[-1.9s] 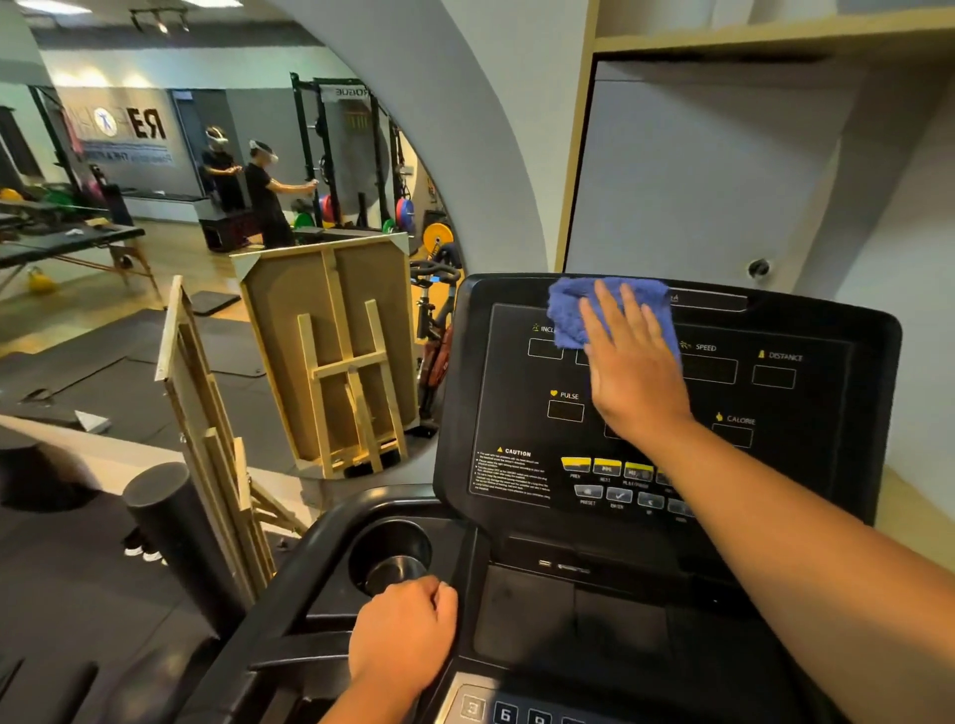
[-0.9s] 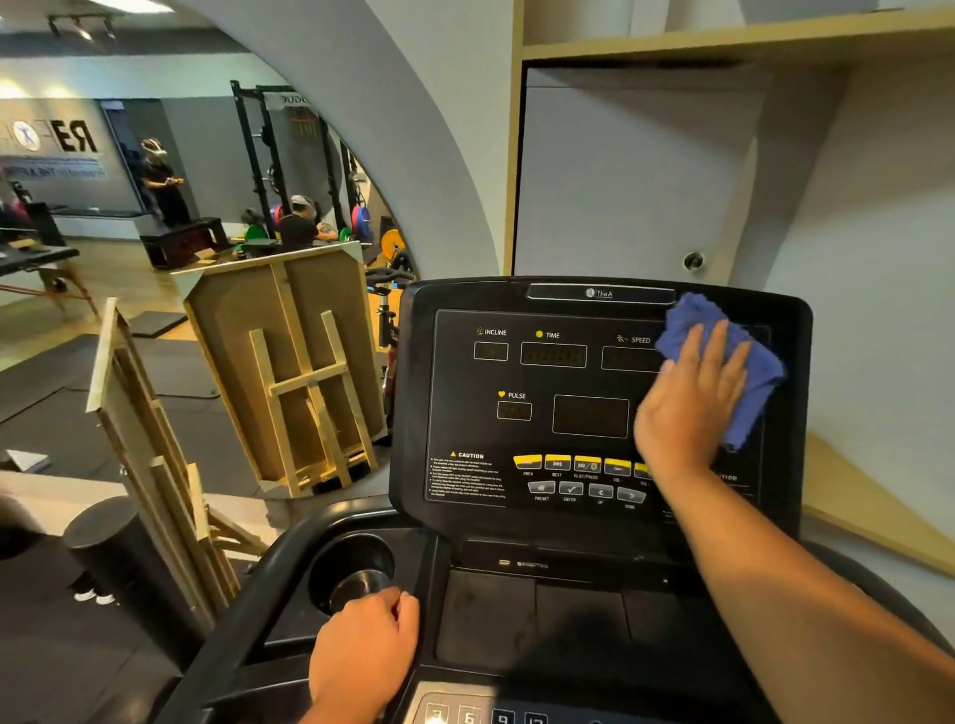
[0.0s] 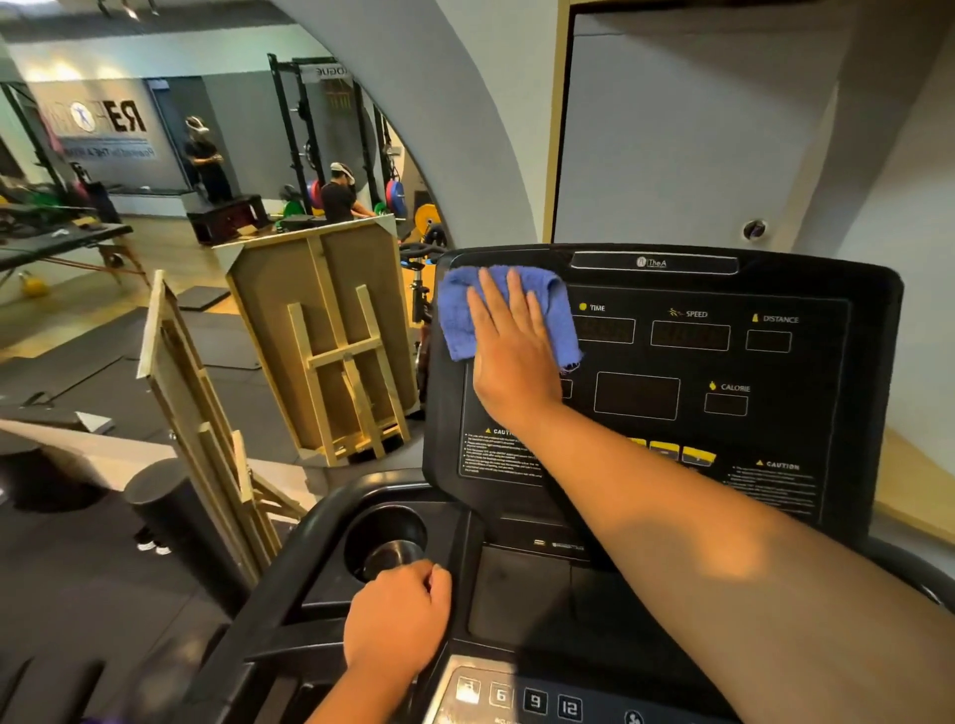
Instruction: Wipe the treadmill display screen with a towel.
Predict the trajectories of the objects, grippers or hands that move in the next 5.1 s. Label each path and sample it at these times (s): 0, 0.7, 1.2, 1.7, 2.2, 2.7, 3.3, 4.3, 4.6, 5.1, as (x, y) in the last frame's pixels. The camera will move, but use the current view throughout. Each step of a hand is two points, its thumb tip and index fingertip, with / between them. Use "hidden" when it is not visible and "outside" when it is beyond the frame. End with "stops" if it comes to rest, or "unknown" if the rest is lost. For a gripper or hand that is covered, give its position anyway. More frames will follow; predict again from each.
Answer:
blue towel: (507, 313) (698, 484) (795, 494) (684, 606) (657, 536) (669, 574) (621, 579) (527, 443) (514, 306) (622, 385)
left hand: (437, 555)/(439, 588) (437, 560)/(438, 595) (446, 546)/(452, 580) (666, 523)/(654, 535) (673, 526)/(647, 492) (631, 530)/(648, 543) (607, 504)/(619, 522) (466, 403)/(525, 401) (524, 344)/(518, 315) (645, 435)/(657, 368)
right hand: (485, 345)/(475, 285) (705, 530)/(651, 477) (839, 530)/(801, 481) (737, 507)/(672, 511) (658, 526)/(632, 521) (713, 526)/(694, 521) (607, 629)/(627, 596) (880, 690)/(883, 672) (873, 675)/(873, 675) (861, 666)/(863, 685)

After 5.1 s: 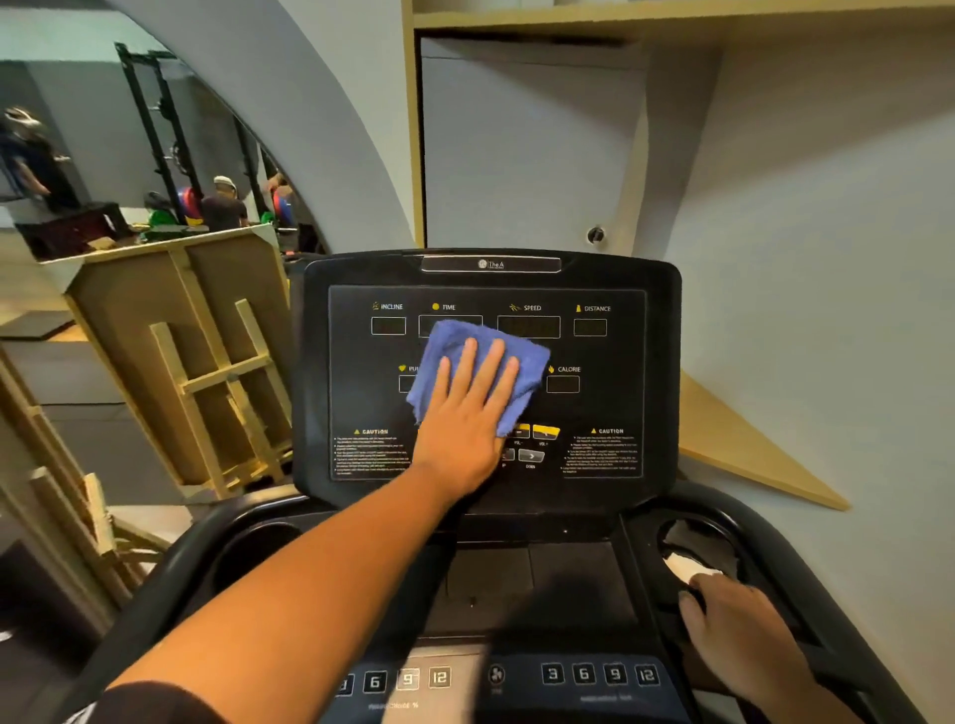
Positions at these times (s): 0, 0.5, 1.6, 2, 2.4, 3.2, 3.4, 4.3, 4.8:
blue towel: (477, 376) (387, 329) (608, 353) (551, 443) (338, 416) (518, 448) (546, 459) (390, 540) (491, 595)
left hand: (502, 419)/(505, 358) (432, 345)/(398, 299) (632, 399)/(643, 336) (557, 488)/(586, 439) (370, 453)/(355, 388) (540, 487)/(522, 427) (588, 501)/(559, 434) (360, 547)/(371, 527) (532, 613)/(498, 557)

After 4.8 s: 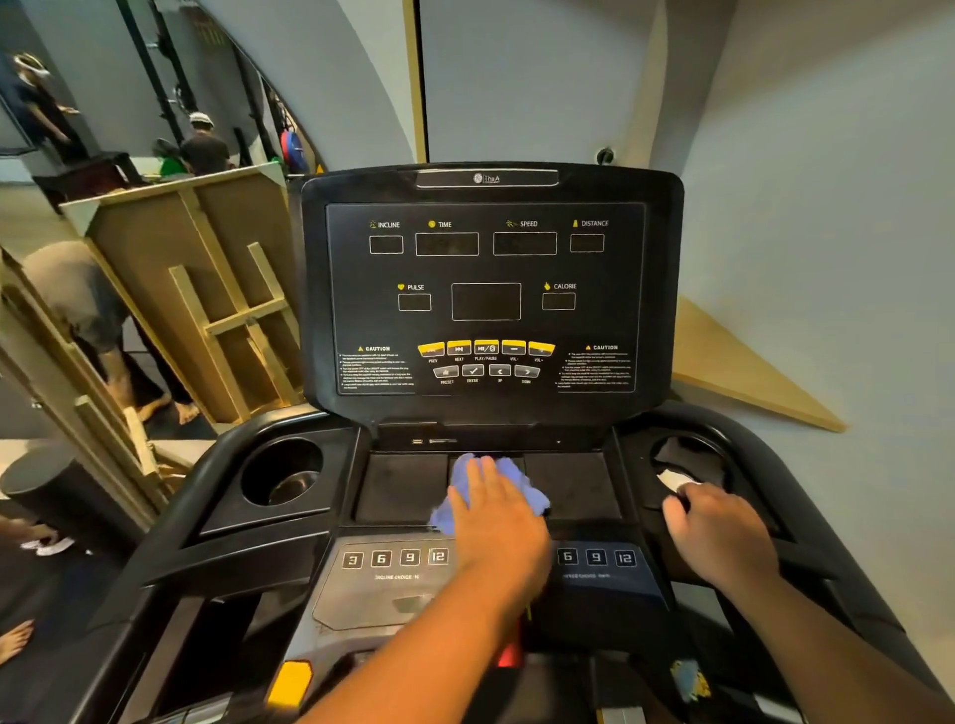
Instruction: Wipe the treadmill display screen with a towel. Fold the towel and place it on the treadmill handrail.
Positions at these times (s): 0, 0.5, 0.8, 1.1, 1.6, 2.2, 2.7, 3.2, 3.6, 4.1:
blue towel: (488, 494) (582, 464) (588, 501) (432, 452) (399, 497) (365, 551) (597, 566) outside outside outside
left hand: (524, 509)/(495, 463) (621, 469)/(601, 420) (622, 524)/(629, 508) (391, 418)/(414, 448) (441, 509)/(435, 486) (378, 591)/(386, 564) (637, 668)/(612, 589) (556, 694)/outside (382, 679)/(406, 709) (327, 676)/outside
right hand: (672, 496)/(675, 507) (673, 497)/(674, 512) (675, 496)/(676, 506) (674, 496)/(674, 504) (677, 504)/(688, 524) (681, 494)/(686, 516) (676, 513)/(675, 508) (615, 688)/(562, 695) outside outside/(483, 721)

